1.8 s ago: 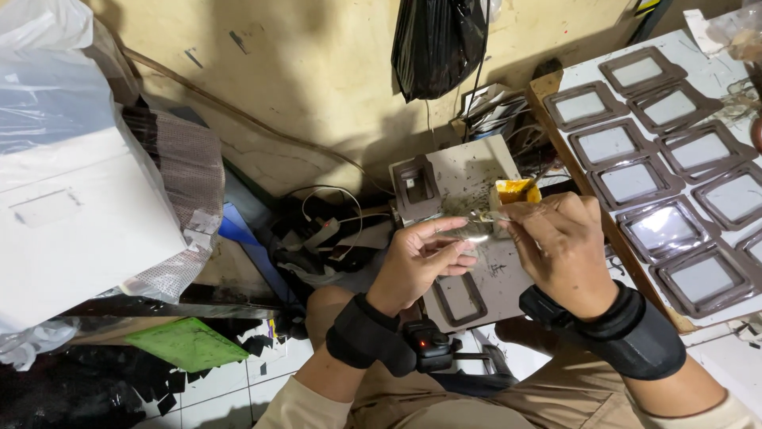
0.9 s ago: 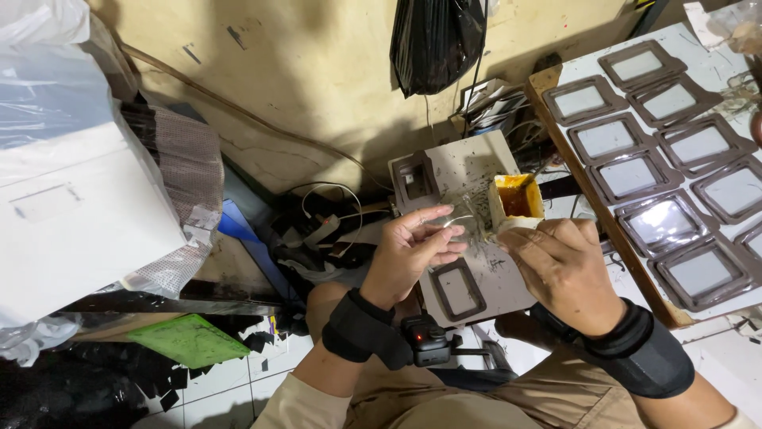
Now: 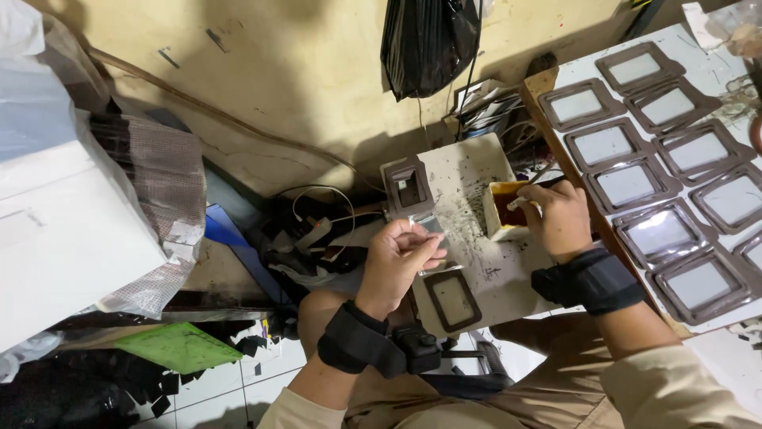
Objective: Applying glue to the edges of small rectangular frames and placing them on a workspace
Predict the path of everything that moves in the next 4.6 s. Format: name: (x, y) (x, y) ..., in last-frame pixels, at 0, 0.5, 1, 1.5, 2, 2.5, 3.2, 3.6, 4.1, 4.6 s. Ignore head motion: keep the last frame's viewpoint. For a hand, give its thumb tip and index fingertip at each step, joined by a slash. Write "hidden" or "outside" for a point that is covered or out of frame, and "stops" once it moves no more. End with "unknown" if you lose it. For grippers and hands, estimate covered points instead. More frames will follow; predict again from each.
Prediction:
clear plastic sheet: (429, 238) (441, 245) (454, 243) (456, 249) (453, 248) (451, 238) (447, 235) (424, 244) (426, 246) (425, 251)
small white glue applicator stick: (519, 203) (523, 209) (520, 210) (498, 210) (497, 222) (494, 245) (524, 257) (551, 239) hidden hidden
left hand: (439, 241)/(429, 230) (439, 239)/(434, 219) (450, 245)/(450, 226) (455, 253)/(453, 225) (453, 248)/(452, 222) (452, 243)/(448, 215) (442, 240)/(440, 219) (431, 242)/(422, 221) (431, 249)/(424, 229) (430, 253)/(424, 233)
right hand: (526, 207)/(522, 196) (530, 208)/(530, 199) (533, 213)/(542, 209) (504, 211)/(513, 198) (502, 226)/(504, 213) (500, 247)/(499, 236) (533, 271)/(530, 254) (554, 247)/(550, 237) (538, 247)/(537, 247) (527, 257)/(528, 249)

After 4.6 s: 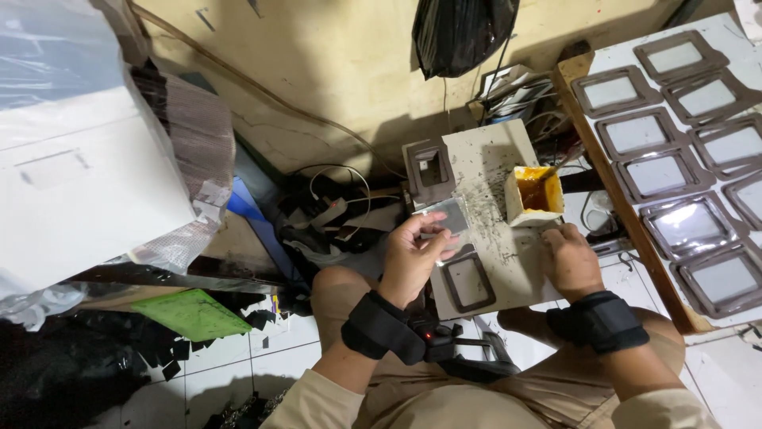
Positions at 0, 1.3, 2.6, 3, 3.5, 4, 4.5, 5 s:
clear plastic sheet: (445, 231) (457, 258) (480, 254) (474, 259) (469, 263) (466, 274) stops
left hand: (450, 233)/(445, 213) (438, 241)/(464, 243) (454, 273)/(443, 250) (454, 261)/(451, 250) (453, 261)/(453, 258) (450, 273)/(446, 276) stops
right hand: (543, 247)/(544, 239) (467, 262)/(475, 255) (506, 259)/(510, 255) (501, 264)/(500, 259) (492, 276)/(489, 270) (486, 279)/(490, 275) stops

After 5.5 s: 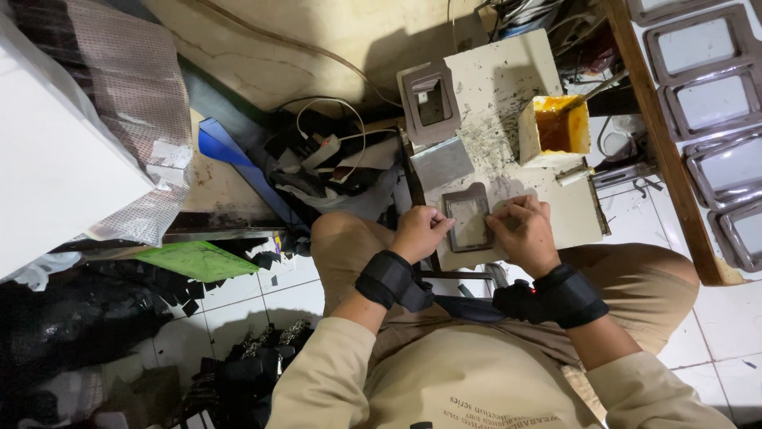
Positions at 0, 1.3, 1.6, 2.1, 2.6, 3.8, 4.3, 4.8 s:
right hand: (487, 221)/(495, 219) (485, 218)/(494, 217) (484, 218)/(494, 217) (485, 219)/(491, 215) (486, 219)/(492, 214) (486, 220)/(496, 215) (487, 219)/(496, 210) (493, 218)/(493, 196)

